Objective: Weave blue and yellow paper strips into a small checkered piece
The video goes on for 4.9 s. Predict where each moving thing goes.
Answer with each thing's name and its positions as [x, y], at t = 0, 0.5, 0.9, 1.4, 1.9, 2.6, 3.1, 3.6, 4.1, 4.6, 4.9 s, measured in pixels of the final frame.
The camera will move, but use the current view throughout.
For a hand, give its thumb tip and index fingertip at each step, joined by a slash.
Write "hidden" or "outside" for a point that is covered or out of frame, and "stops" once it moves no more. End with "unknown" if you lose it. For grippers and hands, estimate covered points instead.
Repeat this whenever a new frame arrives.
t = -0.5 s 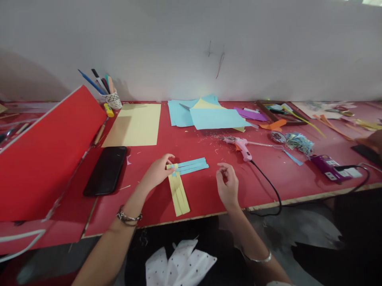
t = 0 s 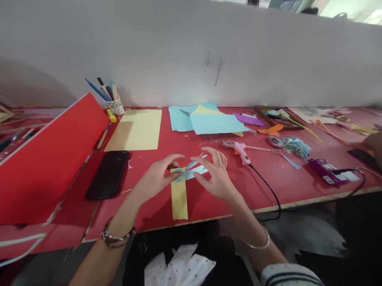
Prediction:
blue and yellow woven paper strips: [181, 176] [181, 172] [184, 166] [183, 168] [187, 162] [180, 179] [181, 176] [180, 176] [178, 173] [181, 178] [177, 179]
left hand: [180, 171]/[184, 159] [179, 170]/[177, 173] [177, 178]/[175, 186] [179, 180]/[180, 178] [180, 165]/[183, 170] [168, 174]/[177, 167] [179, 188]/[184, 185] [188, 188]/[182, 185] [187, 182]/[186, 180] [171, 180]/[174, 184] [163, 179]/[169, 185]
right hand: [195, 170]/[191, 161] [186, 165]/[188, 172] [192, 157]/[195, 166] [193, 159]/[194, 168] [198, 158]/[195, 161] [202, 175]/[200, 169] [207, 176]/[206, 167] [197, 174]/[192, 174] [186, 177]/[183, 177] [240, 157]/[244, 156] [246, 155]/[243, 155]

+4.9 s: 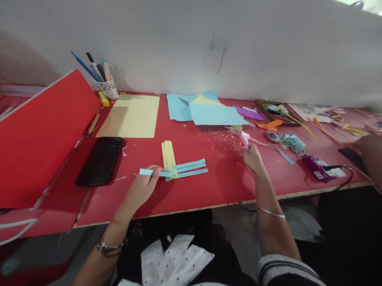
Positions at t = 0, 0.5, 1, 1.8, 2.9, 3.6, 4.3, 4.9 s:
pink hot glue gun: [244, 139] [205, 161] [201, 165] [201, 166] [218, 165] [230, 165] [243, 151] [237, 146]
left hand: [160, 168]/[165, 174] [152, 168]/[151, 186] [152, 168]/[151, 186] [152, 169]/[150, 186] [153, 170]/[151, 185] [153, 170]/[154, 185] [153, 169]/[150, 186] [169, 168]/[166, 177]
right hand: [244, 147]/[241, 148] [204, 174]/[212, 166] [203, 177]/[206, 167] [205, 176]/[207, 167] [222, 176]/[223, 168] [233, 177]/[234, 169] [239, 162]/[246, 155] [177, 172]/[176, 153]

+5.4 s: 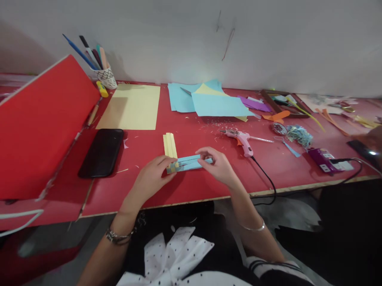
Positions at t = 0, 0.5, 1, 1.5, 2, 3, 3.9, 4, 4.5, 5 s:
left hand: [174, 170]/[176, 163] [172, 170]/[175, 168] [173, 170]/[174, 170] [172, 170]/[174, 172] [172, 171]/[174, 172] [179, 171]/[177, 161] [178, 170]/[177, 163] [178, 170]/[176, 163] [177, 169]/[177, 163] [179, 166]/[178, 159]
right hand: [199, 160]/[196, 155] [208, 161]/[204, 160] [209, 161]/[202, 162] [214, 163]/[206, 160] [191, 176]/[190, 167] [197, 168]/[191, 164] [208, 160]/[204, 148] [206, 157]/[202, 145] [205, 156]/[202, 153] [204, 153]/[199, 150]

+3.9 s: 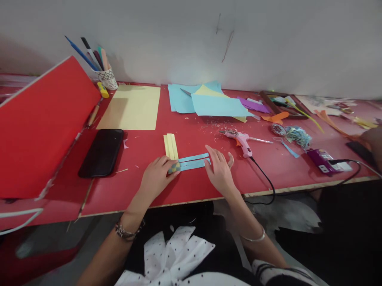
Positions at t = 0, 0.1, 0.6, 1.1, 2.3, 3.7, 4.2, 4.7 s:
pink hot glue gun: [241, 140] [241, 140] [241, 140] [241, 140] [241, 140] [204, 154] stops
left hand: [177, 170]/[176, 163] [178, 170]/[176, 164] [177, 170]/[176, 164] [179, 166]/[178, 159] [162, 154]/[163, 162] [154, 152]/[162, 155] stops
right hand: [207, 160]/[203, 148] [206, 158]/[202, 145] [205, 157]/[202, 154] [203, 153]/[199, 150] [235, 153]/[231, 152] [202, 165]/[209, 155] [204, 164]/[208, 155] [206, 164]/[209, 155]

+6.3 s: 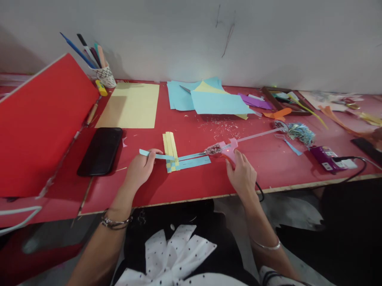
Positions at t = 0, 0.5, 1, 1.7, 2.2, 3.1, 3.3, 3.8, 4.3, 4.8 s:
pink hot glue gun: [227, 148] [235, 148] [248, 145] [249, 142] stops
left hand: [154, 151]/[161, 154] [154, 151]/[161, 154] [154, 151]/[161, 155] [168, 150]/[168, 157] [172, 159]/[173, 153] [169, 165]/[171, 163] stops
right hand: [228, 160]/[231, 151] [235, 160]/[238, 152] [242, 157]/[248, 150] [197, 157]/[200, 138] [200, 143]/[193, 147] [205, 152]/[200, 154] [206, 153]/[199, 154] [210, 151]/[204, 152] [178, 172]/[180, 160] [200, 165]/[201, 156]

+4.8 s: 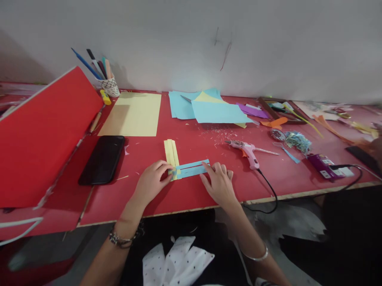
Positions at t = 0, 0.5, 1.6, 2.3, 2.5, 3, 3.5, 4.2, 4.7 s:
blue and yellow woven paper strips: [177, 168] [178, 169] [179, 170] [184, 166] [185, 165] [185, 160] [184, 162] [185, 166] [185, 168]
left hand: [172, 173]/[173, 172] [178, 178]/[173, 160] [176, 177]/[169, 166] [181, 173]/[175, 155] [183, 170]/[175, 150] [186, 165]/[185, 165] [184, 167]/[184, 170] [179, 163]/[183, 169] [183, 165]/[184, 168]
right hand: [202, 173]/[202, 164] [210, 171]/[209, 159] [185, 172]/[189, 176] [187, 167]/[188, 174] [188, 165]/[184, 168] [188, 167]/[188, 168] [188, 172]/[193, 178] [188, 176]/[192, 180] [188, 178]/[196, 182]

